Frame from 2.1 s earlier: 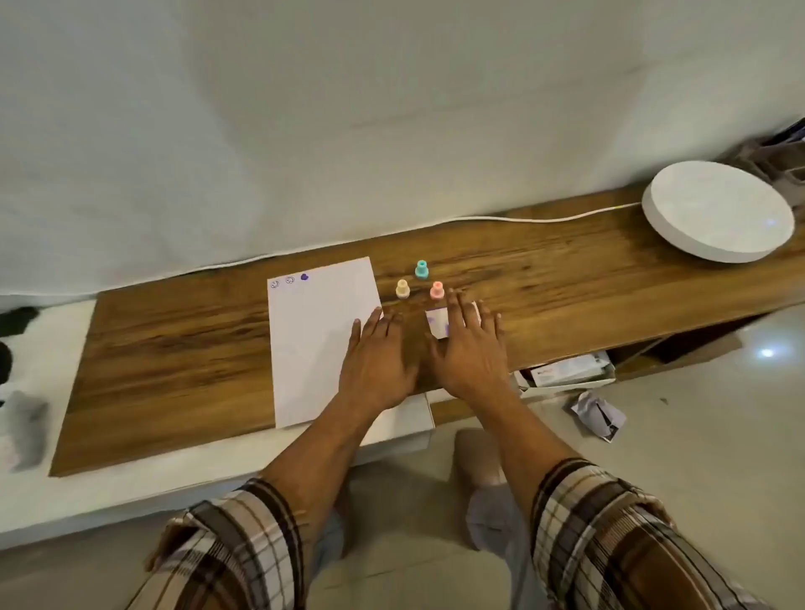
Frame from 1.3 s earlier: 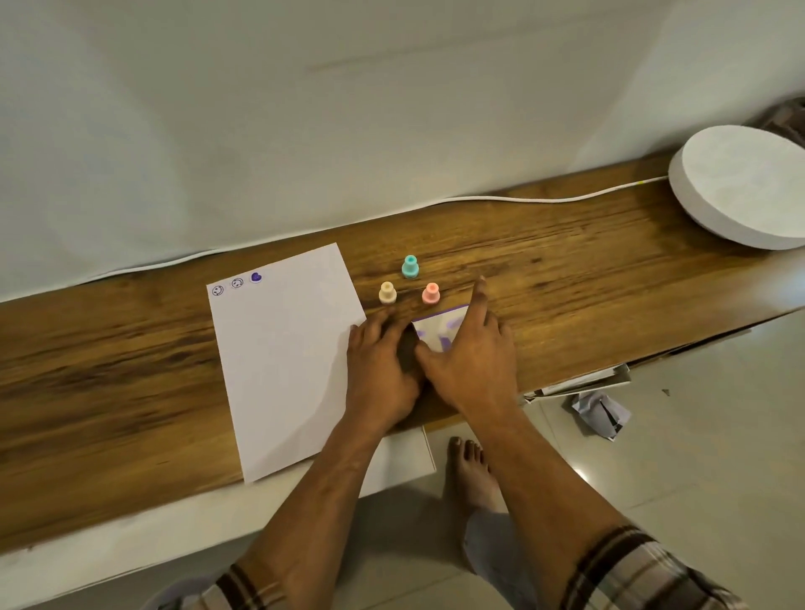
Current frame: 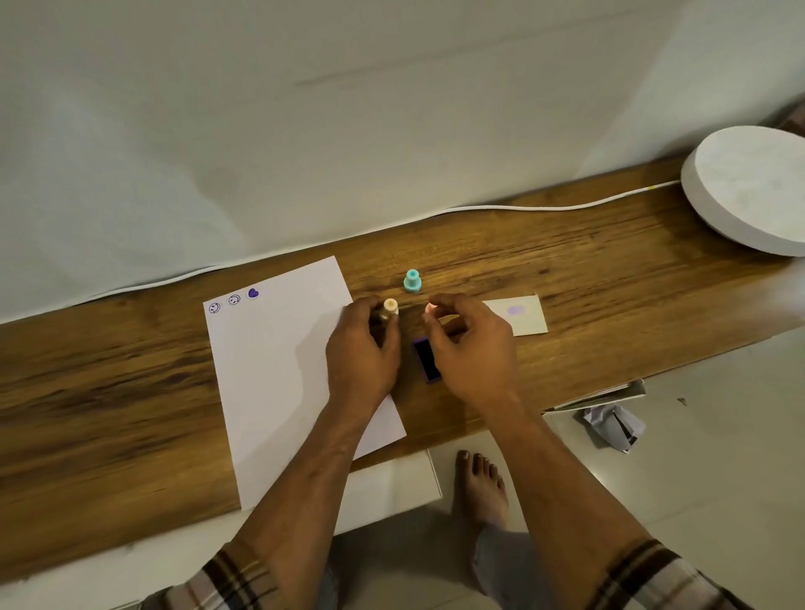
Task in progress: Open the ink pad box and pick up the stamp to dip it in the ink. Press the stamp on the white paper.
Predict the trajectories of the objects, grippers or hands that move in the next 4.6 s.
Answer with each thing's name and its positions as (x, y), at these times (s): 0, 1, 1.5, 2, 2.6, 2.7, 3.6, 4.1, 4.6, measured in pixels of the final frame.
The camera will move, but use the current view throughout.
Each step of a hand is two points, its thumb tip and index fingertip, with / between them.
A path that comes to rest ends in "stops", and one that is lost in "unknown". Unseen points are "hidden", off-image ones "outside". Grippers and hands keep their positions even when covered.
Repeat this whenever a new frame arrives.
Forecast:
small yellow stamp: (390, 308) (445, 303) (437, 346) (437, 342) (431, 347) (432, 346) (436, 345) (318, 317) (300, 318)
small white stamp cap: hidden (406, 313) (386, 316) (408, 326) (406, 327) (407, 327) (410, 328) (271, 351) (269, 368)
left hand: (399, 316)/(385, 302) (406, 321)/(399, 303) (390, 319)/(384, 310) (407, 330)/(404, 317) (408, 333)/(405, 319) (409, 334)/(406, 319) (411, 334)/(406, 318) (278, 365)/(269, 349) (281, 379)/(264, 357)
right hand: (424, 315)/(432, 296) (449, 309)/(452, 293) (438, 348)/(438, 331) (439, 354)/(439, 335) (436, 359)/(436, 342) (435, 354)/(432, 340) (439, 357)/(439, 339) (315, 324)/(319, 311) (295, 317)/(305, 304)

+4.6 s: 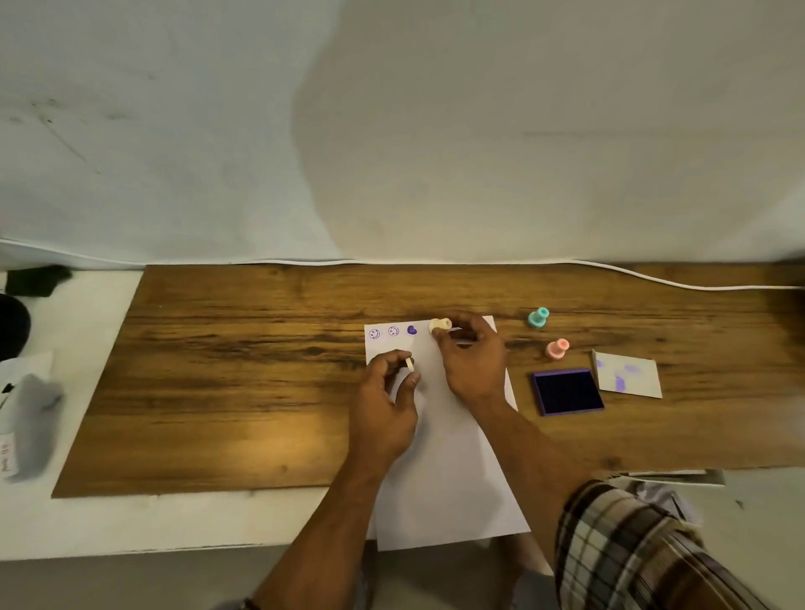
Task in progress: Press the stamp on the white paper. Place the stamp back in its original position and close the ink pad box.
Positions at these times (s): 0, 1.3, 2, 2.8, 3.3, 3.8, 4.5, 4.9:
small yellow stamp: (440, 326) (430, 327) (430, 325) (496, 305) (529, 381) (529, 382) (530, 390) (530, 390)
small white stamp cap: (410, 363) (413, 367) (414, 367) (414, 365) (476, 378) (501, 376) (511, 384) (517, 386)
left hand: (417, 376)/(409, 352) (419, 378)/(408, 357) (419, 378)/(408, 357) (421, 376)/(410, 354) (481, 389)/(471, 363) (503, 386)/(489, 363) (515, 391)/(506, 377) (518, 393)/(514, 374)
right hand: (437, 324)/(446, 314) (433, 331)/(436, 315) (431, 334)/(436, 313) (496, 311)/(505, 303) (531, 385)/(536, 368) (533, 392)/(532, 366) (536, 397)/(534, 373) (534, 398)/(529, 379)

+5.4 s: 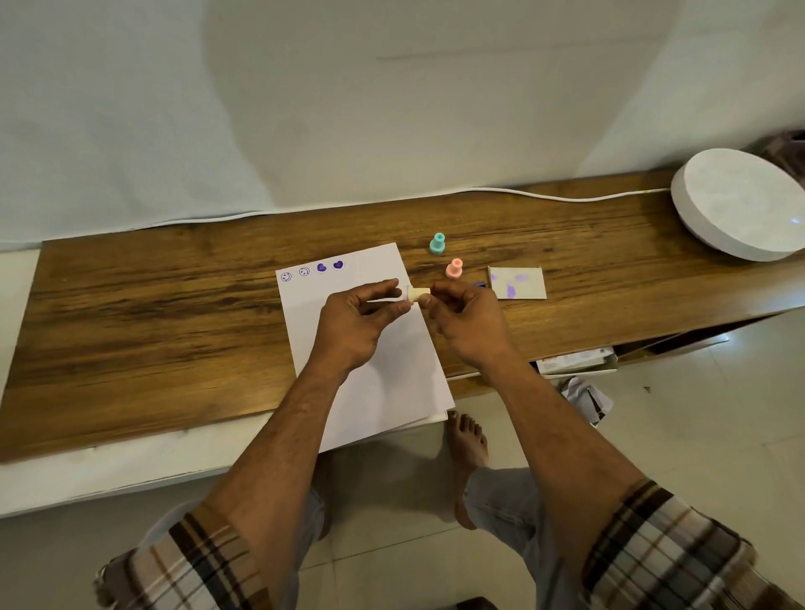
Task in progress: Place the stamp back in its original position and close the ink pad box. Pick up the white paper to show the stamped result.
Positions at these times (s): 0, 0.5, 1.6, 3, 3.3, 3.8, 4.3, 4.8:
white ink pad lid with purple stains: (517, 283) (517, 283) (502, 274) (459, 296) (455, 298) (455, 297) (469, 302) (469, 302)
small yellow stamp: (419, 294) (431, 275) stops
left hand: (405, 304)/(394, 281) (400, 327)/(386, 300) (417, 331)/(403, 295) (443, 347)/(430, 302) (443, 347)/(431, 301) (433, 339)/(418, 298) (350, 349)/(290, 313) (303, 316)/(299, 313)
right hand: (428, 296)/(429, 284) (438, 281)/(439, 258) (485, 281)/(501, 265) (439, 304)/(481, 266) (434, 303)/(477, 267) (437, 294)/(480, 264) (364, 350)/(383, 313) (359, 340)/(383, 306)

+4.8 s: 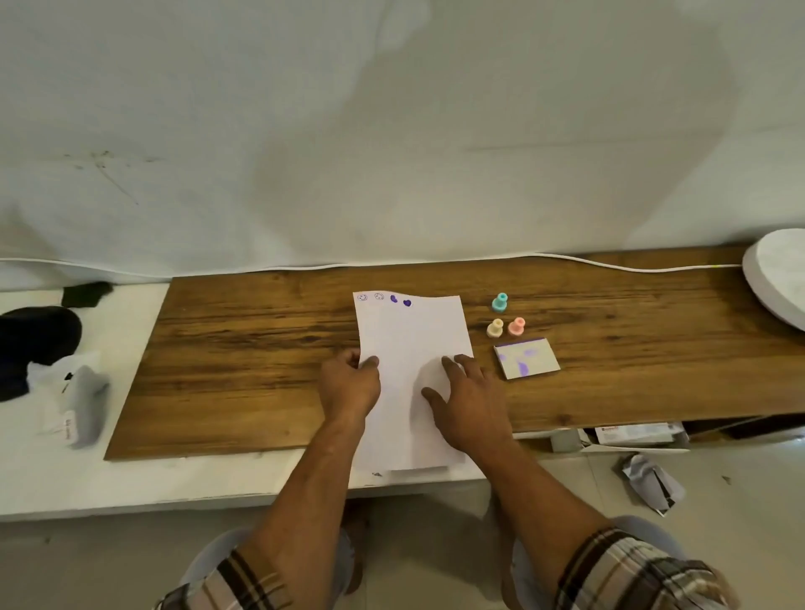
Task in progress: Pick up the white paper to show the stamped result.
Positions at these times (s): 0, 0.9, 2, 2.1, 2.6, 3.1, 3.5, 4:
white paper sheet with purple stamp marks: (414, 377) (397, 274) (477, 9) outside (408, 45) (388, 261) (399, 328) (395, 360)
left hand: (375, 359)/(373, 355) (267, 256)/(263, 238) outside unknown
right hand: (423, 386)/(446, 356) (545, 249)/(522, 254) unknown

